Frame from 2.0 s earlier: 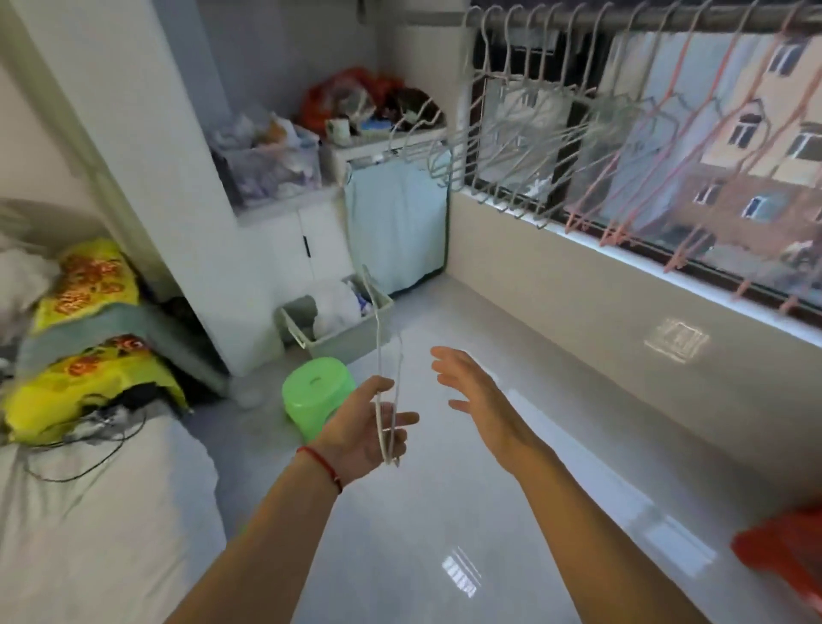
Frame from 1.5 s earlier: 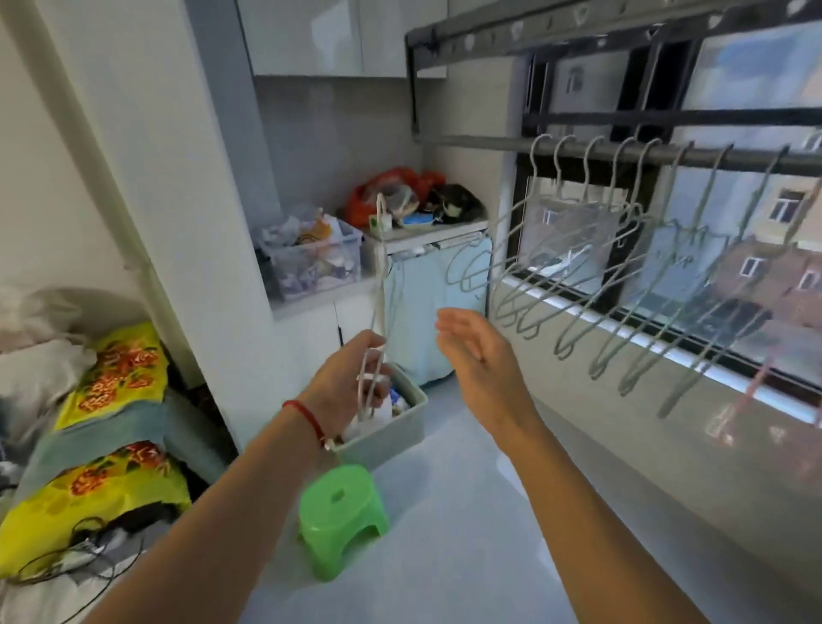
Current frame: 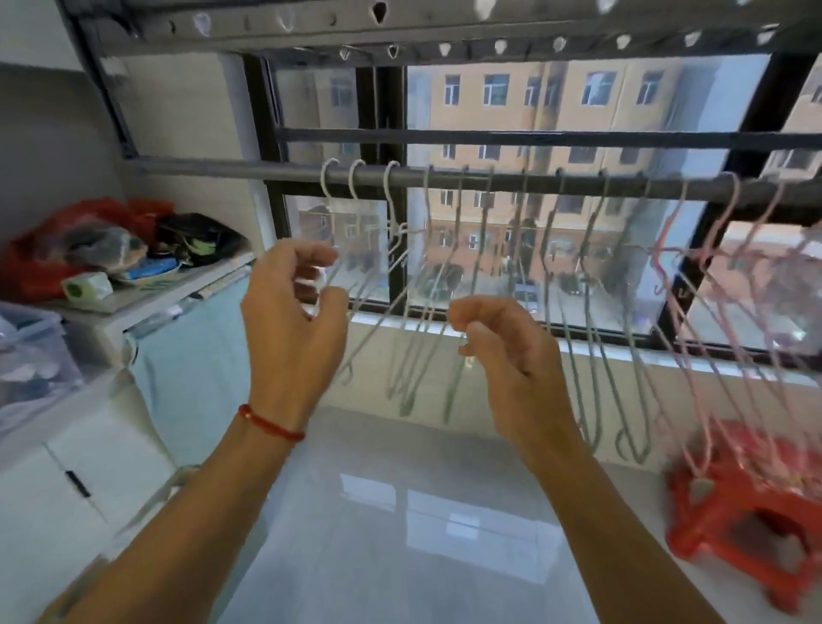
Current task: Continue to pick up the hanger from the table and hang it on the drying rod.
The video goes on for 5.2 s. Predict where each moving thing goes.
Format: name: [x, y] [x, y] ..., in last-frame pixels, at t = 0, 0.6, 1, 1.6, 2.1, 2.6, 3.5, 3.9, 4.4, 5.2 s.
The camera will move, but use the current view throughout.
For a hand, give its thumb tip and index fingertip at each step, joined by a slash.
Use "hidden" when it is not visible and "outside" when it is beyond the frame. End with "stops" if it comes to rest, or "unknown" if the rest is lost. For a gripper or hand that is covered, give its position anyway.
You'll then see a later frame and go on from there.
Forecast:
left hand: [329, 288]/[330, 257] outside outside outside outside outside outside outside outside outside
right hand: [473, 327]/[454, 313] outside unknown

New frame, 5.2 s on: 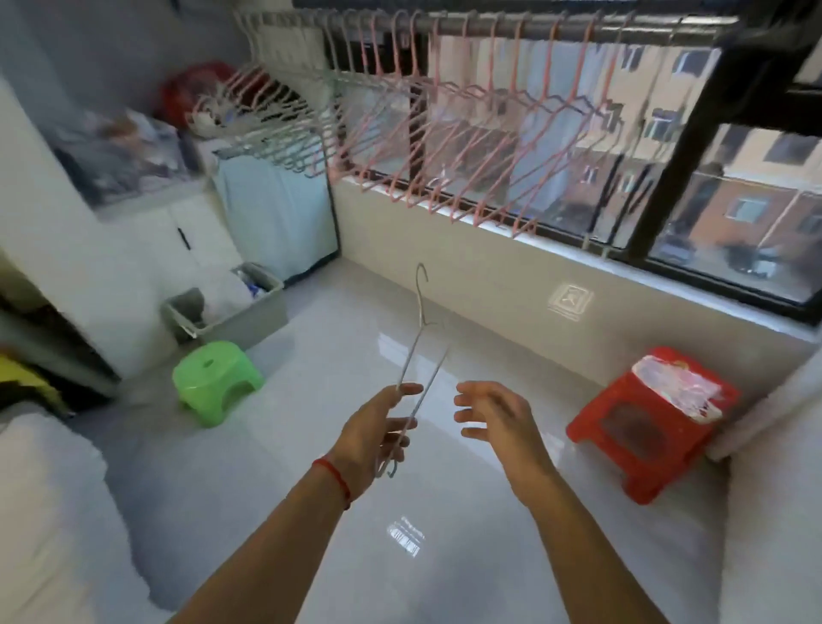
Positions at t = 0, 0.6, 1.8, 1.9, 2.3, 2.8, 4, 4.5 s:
white wire hanger: [416, 380] [98, 283] [205, 61] [213, 67] [226, 83] [234, 89] stops
left hand: [413, 386]/[423, 395] [93, 299]/[112, 307] [174, 67]/[180, 75] [179, 67]/[188, 79] [180, 67]/[191, 88] [270, 99]/[271, 73] outside outside
right hand: [476, 396]/[457, 391] [149, 278]/[139, 270] [186, 68]/[179, 59] [191, 75]/[180, 64] [199, 84]/[188, 70] [305, 128]/[302, 108] outside outside

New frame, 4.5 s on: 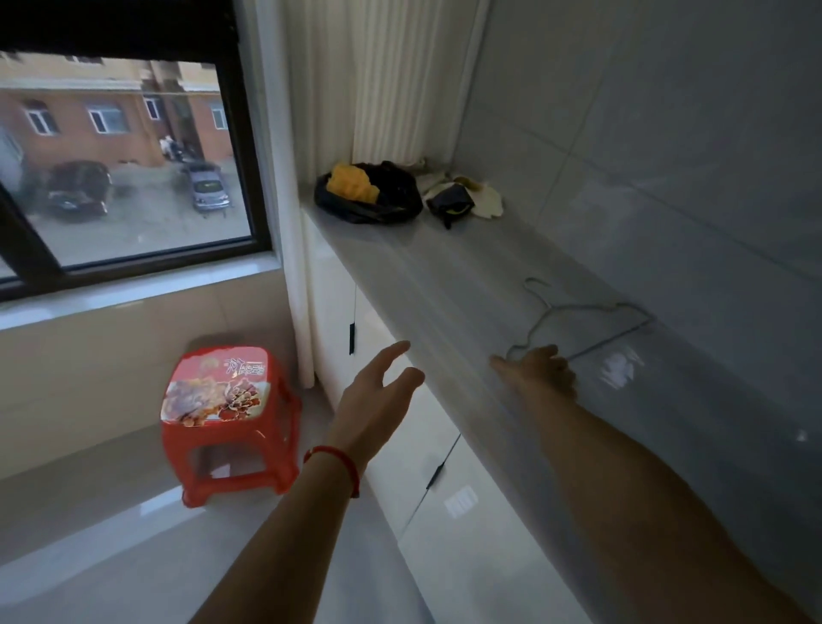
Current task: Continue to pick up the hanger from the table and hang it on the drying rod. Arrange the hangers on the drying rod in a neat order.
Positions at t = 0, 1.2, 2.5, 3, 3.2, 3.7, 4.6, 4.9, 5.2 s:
white wire hanger: [574, 329] outside hidden hidden hidden hidden hidden hidden hidden
left hand: [419, 366]/[411, 335] outside unknown
right hand: [488, 358]/[556, 356] outside unknown

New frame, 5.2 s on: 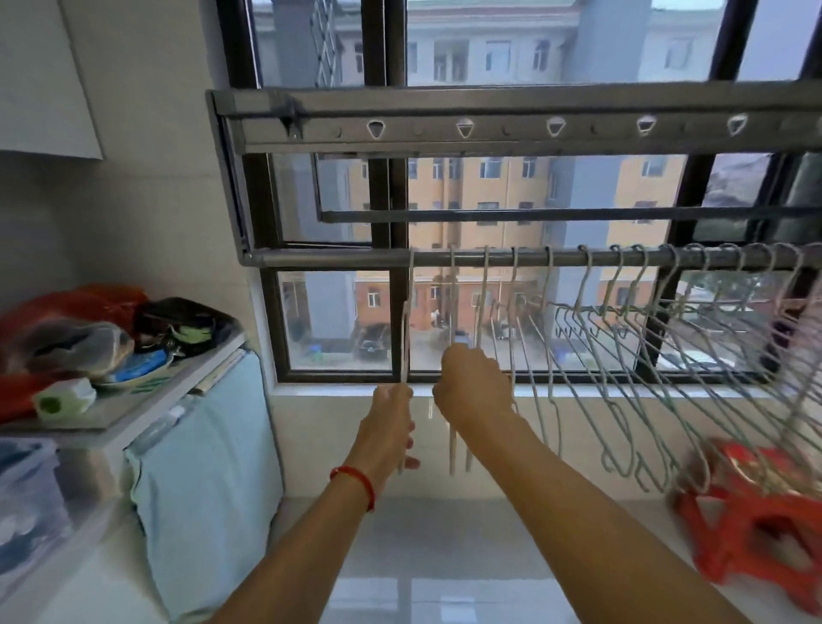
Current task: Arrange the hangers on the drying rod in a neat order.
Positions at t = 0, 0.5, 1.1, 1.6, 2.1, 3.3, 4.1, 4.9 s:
left hand: [402, 385]/[406, 394] [417, 383]/[417, 390] [423, 379]/[419, 392] [429, 377]/[416, 384] [415, 366]/[405, 373] [496, 369]/[474, 340] [514, 389]/[495, 361] [540, 390]/[520, 361]
right hand: [448, 381]/[447, 377] [455, 381]/[453, 371] [472, 346]/[479, 330] [491, 364]/[498, 363] [493, 364]/[503, 365] [535, 362]/[550, 377] [545, 368]/[568, 380] [566, 379]/[580, 387]

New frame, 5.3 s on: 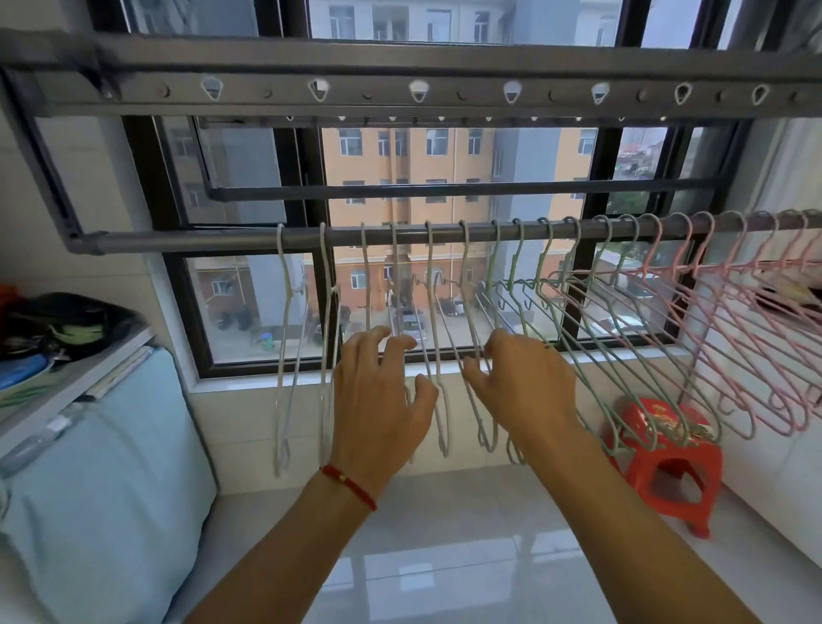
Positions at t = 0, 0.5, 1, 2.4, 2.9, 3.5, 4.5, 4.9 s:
left hand: [420, 378]/[410, 349] [442, 377]/[432, 346] [460, 369]/[447, 340] [534, 370]/[528, 340] [645, 390]/[630, 356] [800, 393]/[775, 360] [552, 440]/[533, 413] [552, 429]/[515, 408]
right hand: [468, 349]/[488, 353] [503, 361]/[523, 377] [519, 363]/[536, 379] [597, 356]/[599, 362] [682, 390]/[676, 363] outside/[812, 365] [617, 425]/[599, 402] [520, 385]/[527, 375]

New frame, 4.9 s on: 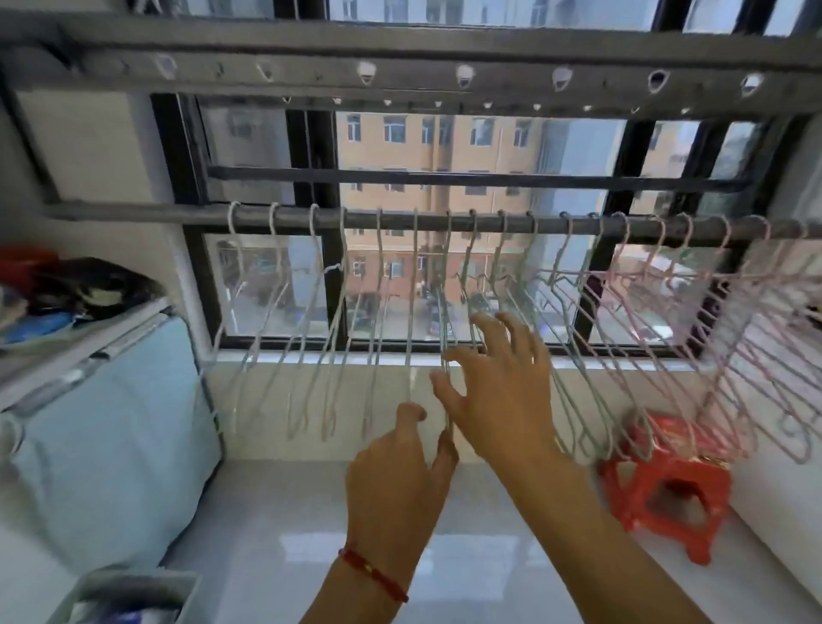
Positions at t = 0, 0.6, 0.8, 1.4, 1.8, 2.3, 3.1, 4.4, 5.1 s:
left hand: [454, 422]/[427, 397] [481, 424]/[471, 425] [479, 425]/[469, 426] [480, 427]/[469, 429] [468, 420]/[449, 414] [687, 414]/[676, 393] [771, 440]/[767, 409] [754, 424]/[736, 413] [703, 428]/[687, 407]
right hand: [436, 376]/[450, 367] [447, 370]/[460, 379] [446, 369]/[458, 379] [450, 374]/[464, 384] [472, 369]/[482, 367] [719, 398]/[710, 373] outside [784, 412]/[784, 415] [821, 397]/[820, 379]

